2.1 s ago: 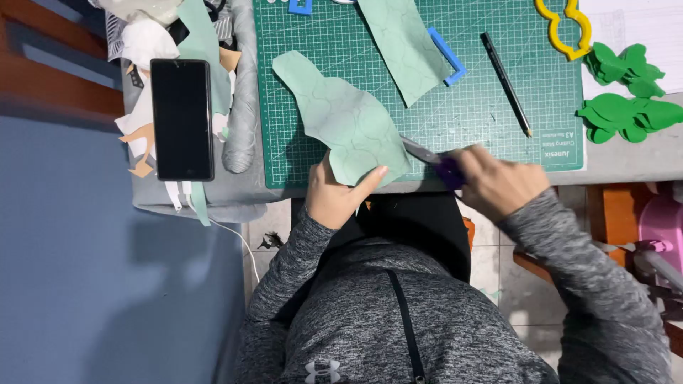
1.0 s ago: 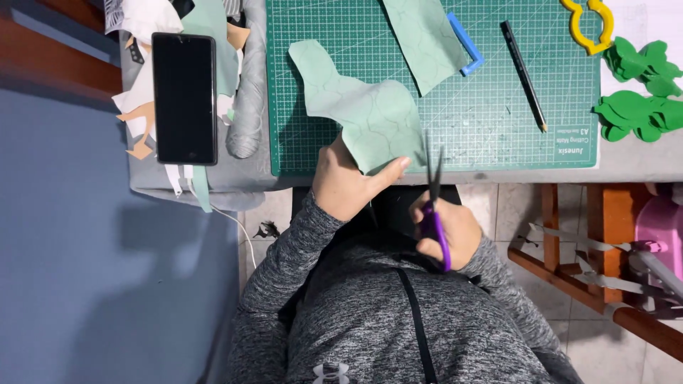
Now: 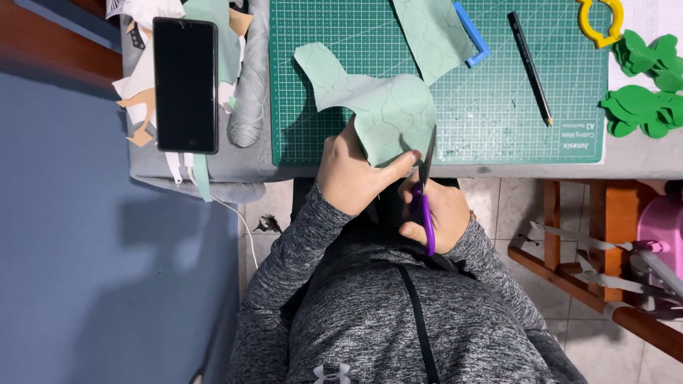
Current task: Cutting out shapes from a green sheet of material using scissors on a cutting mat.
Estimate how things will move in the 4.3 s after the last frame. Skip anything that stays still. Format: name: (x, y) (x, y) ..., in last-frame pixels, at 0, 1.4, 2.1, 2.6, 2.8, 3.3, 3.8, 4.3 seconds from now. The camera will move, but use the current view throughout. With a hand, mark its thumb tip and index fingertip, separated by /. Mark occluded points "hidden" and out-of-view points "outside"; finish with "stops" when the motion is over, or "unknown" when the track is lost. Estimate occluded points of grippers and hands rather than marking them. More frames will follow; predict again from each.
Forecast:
purple-handled scissors: (423, 189) (424, 189) (429, 190) (432, 190) (435, 184) stops
left hand: (419, 155)/(381, 118) (426, 153)/(384, 125) (425, 152)/(382, 125) (430, 152)/(384, 121) (430, 155)/(390, 125) (433, 157)/(400, 128) (430, 161)/(398, 128) (430, 161)/(393, 128)
right hand: (394, 235)/(406, 200) (397, 232)/(411, 213) (401, 238)/(411, 216) (407, 237)/(413, 215) (412, 227)/(410, 214) (416, 220)/(407, 210) (416, 221)/(411, 213) (413, 226)/(416, 218)

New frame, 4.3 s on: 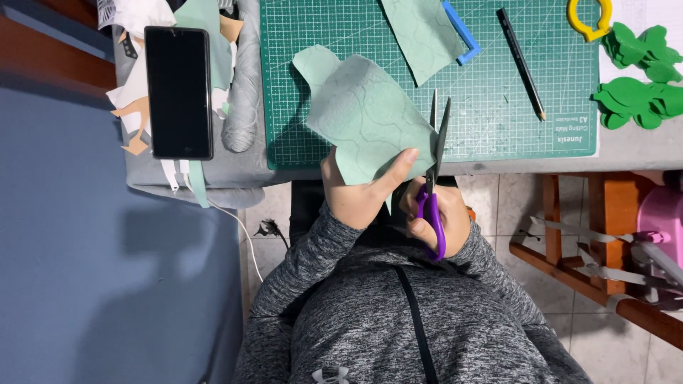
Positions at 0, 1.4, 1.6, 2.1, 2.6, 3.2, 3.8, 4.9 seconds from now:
light green sheet with traced outlines: (365, 110) (375, 121) (374, 121) (374, 122) (378, 124) (380, 127) (393, 126) (407, 135)
purple-handled scissors: (432, 183) (438, 191) (436, 191) (437, 197) (437, 198) (439, 203) (441, 200) (450, 208)
left hand: (423, 160)/(384, 129) (415, 173)/(380, 133) (413, 174)/(378, 133) (402, 179)/(375, 135) (398, 184)/(376, 140) (400, 186)/(379, 142) (408, 181)/(385, 142) (411, 187)/(381, 163)
right hand: (407, 225)/(411, 217) (420, 238)/(422, 222) (419, 241)/(425, 225) (419, 246)/(432, 231) (427, 248)/(434, 231) (430, 255)/(443, 238) (435, 257)/(442, 234) (455, 264)/(464, 235)

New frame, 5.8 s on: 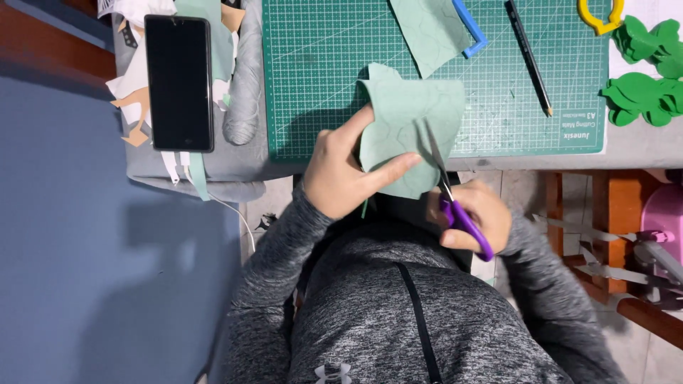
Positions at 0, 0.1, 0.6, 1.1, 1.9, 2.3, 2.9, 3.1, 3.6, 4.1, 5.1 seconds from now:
light green sheet with traced outlines: (411, 128) (409, 123) (405, 124) (405, 124) (403, 128) (406, 106) (402, 114) (404, 122) (409, 133) (402, 130) (398, 129)
purple-handled scissors: (448, 192) (443, 191) (440, 189) (441, 187) (441, 190) (445, 190) (454, 177) (458, 171) (457, 166) (453, 167) (460, 173)
left hand: (414, 161)/(396, 112) (418, 163)/(394, 111) (425, 164)/(395, 116) (430, 165)/(398, 116) (397, 203)/(395, 135) (412, 136)/(388, 118) (421, 147)/(398, 124) (421, 150)/(403, 120) (428, 154)/(405, 122) (427, 154)/(400, 120) (417, 159)/(397, 128)
right hand: (437, 243)/(448, 228) (430, 241)/(436, 228) (421, 237)/(425, 227) (416, 236)/(421, 219) (414, 235)/(428, 226) (415, 221)/(433, 224) (418, 216)/(423, 211) (408, 209)/(411, 187) (413, 213)/(413, 177) (439, 218)/(439, 200) (432, 225)/(437, 224)

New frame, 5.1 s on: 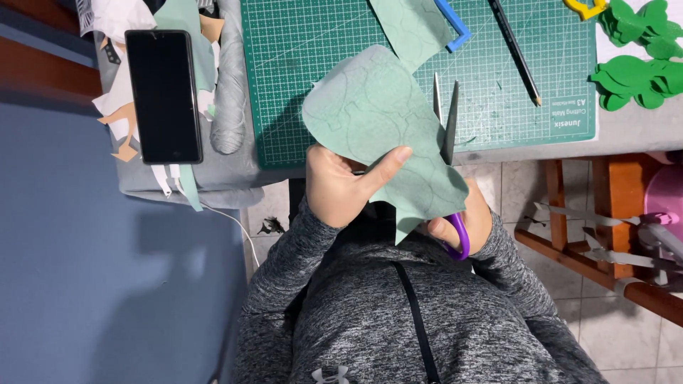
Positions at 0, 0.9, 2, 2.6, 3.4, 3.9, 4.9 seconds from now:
light green sheet with traced outlines: (382, 130) (382, 136) (385, 141) (393, 145) (404, 150) (405, 148) (405, 142)
purple-handled scissors: (449, 171) (449, 185) (450, 192) (451, 195) (454, 197) (459, 197) (445, 189)
left hand: (403, 160)/(381, 130) (402, 169)/(385, 135) (400, 179)/(385, 148) (398, 179)/(382, 160) (402, 181)/(364, 169) (395, 182)/(365, 167) (406, 174)/(387, 136)
right hand: (424, 225)/(431, 222) (430, 239)/(446, 222) (440, 251)/(452, 232) (450, 259)/(453, 233) (462, 263)/(466, 231) (461, 256)/(480, 228) (432, 242)/(416, 213)

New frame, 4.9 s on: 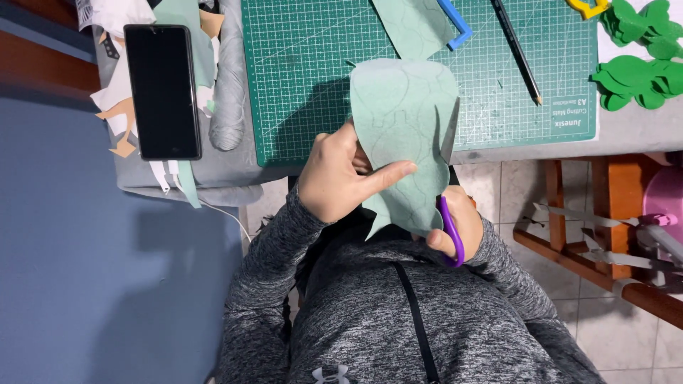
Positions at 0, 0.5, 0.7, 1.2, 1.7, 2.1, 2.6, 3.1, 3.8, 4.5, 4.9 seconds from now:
light green sheet with traced outlines: (406, 139) (403, 139) (403, 140) (402, 134) (406, 140) (408, 140) (406, 139) (405, 140) (410, 106) (418, 107) (427, 111)
purple-handled scissors: (445, 187) (442, 187) (441, 187) (443, 190) (451, 188) (450, 188) (452, 190) (451, 188) (424, 175) (432, 190) (439, 189)
left hand: (406, 170)/(387, 132) (405, 171)/(387, 130) (405, 169)/(387, 130) (390, 153)/(370, 79) (385, 150)/(408, 70) (387, 149)/(412, 73) (388, 149)/(419, 73) (393, 146)/(415, 57) (419, 148)/(408, 159) (408, 137)/(386, 156) (402, 149)/(389, 168)
right hand: (431, 239)/(415, 210) (419, 233)/(423, 222) (417, 231)/(431, 222) (438, 241)/(445, 222) (451, 244)/(462, 216) (452, 243)/(461, 217) (449, 241)/(471, 220) (448, 240)/(466, 224) (387, 207)/(409, 197) (422, 238)/(426, 225) (435, 246)/(446, 223)

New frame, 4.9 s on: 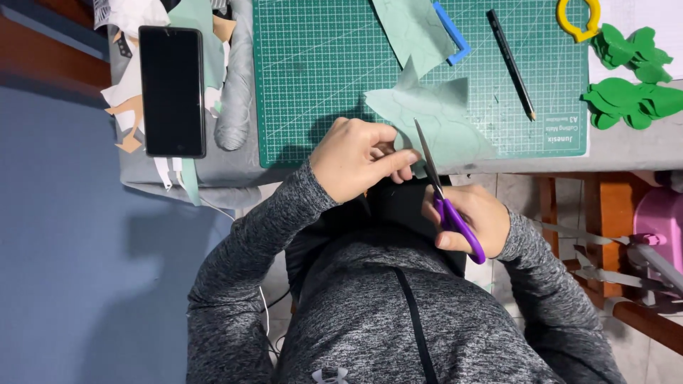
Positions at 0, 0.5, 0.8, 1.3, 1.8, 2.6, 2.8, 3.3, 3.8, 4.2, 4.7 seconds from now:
light green sheet with traced outlines: (432, 117) (432, 116) (431, 117) (431, 116) (430, 107) (419, 110) (419, 111) (417, 105) (421, 107) (422, 105) (431, 107)
left hand: (408, 153)/(394, 170) (409, 155)/(394, 171) (409, 156)/(390, 171) (406, 142)/(403, 142) (408, 151)/(405, 150) (411, 153)/(405, 152) (410, 151)/(403, 151) (408, 148)/(401, 152) (412, 154)/(404, 154) (412, 154)/(405, 154) (416, 152)/(404, 169)
right hand: (436, 249)/(446, 227) (431, 248)/(445, 228) (431, 246)/(446, 229) (424, 240)/(441, 229) (421, 251)/(421, 228) (426, 233)/(408, 224) (424, 233)/(412, 223) (421, 229)/(420, 227) (425, 233)/(419, 226) (422, 231)/(426, 229) (422, 236)/(421, 225)

